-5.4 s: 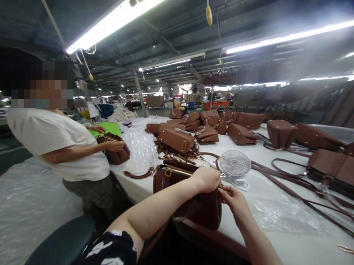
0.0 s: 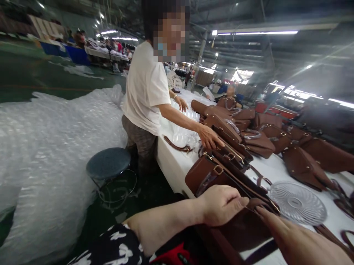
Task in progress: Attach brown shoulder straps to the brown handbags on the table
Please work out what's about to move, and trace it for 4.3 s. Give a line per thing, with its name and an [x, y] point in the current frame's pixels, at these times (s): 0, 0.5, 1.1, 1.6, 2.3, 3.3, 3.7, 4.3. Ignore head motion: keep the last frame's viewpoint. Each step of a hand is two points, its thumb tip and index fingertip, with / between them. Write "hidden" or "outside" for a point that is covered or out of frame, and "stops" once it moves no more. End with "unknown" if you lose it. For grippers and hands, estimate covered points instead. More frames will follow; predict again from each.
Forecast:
brown shoulder strap with gold clasps: [253, 204] [232, 159] [223, 153] [220, 153] [215, 152] stops
left hand: [248, 201]/[240, 210] [211, 153]/[212, 154] [203, 152]/[208, 152] [203, 150]/[206, 150] stops

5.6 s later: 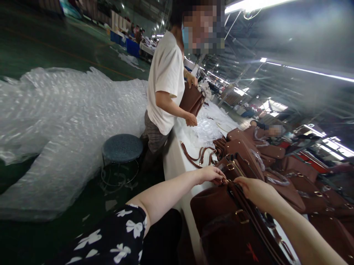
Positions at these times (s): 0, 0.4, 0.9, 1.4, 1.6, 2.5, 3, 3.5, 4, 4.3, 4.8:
brown shoulder strap with gold clasps: [240, 191] [240, 193] [240, 195] [240, 194] [240, 194] [241, 197] [244, 200] [247, 205] [244, 208] stops
left hand: [223, 180]/[226, 181] [225, 180]/[223, 184] [227, 186]/[224, 185] [226, 184]/[225, 184] [228, 183]/[224, 184] [226, 184]/[224, 185] [229, 178]/[228, 183] [238, 190]/[236, 185] [243, 193]/[235, 194] [235, 193]/[237, 196] [239, 193]/[236, 196]
right hand: [241, 184]/[233, 184] [245, 187]/[236, 187] [243, 190]/[235, 190] [243, 191]/[236, 193] [245, 191]/[237, 192] [245, 193]/[236, 196] [241, 189]/[237, 189] [241, 189]/[238, 189] [238, 195]/[236, 197] [237, 196]/[235, 199] [238, 195]/[236, 202]

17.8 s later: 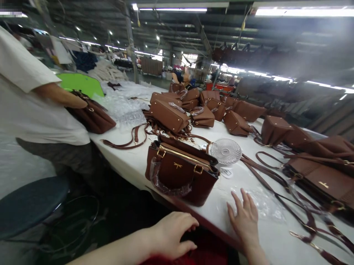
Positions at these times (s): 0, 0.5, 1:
left hand: [193, 251]/[197, 229] [211, 256]/[211, 234] [226, 212]/[223, 204]
right hand: [230, 203]/[233, 193] [237, 195]/[236, 193] [237, 194]/[237, 192]

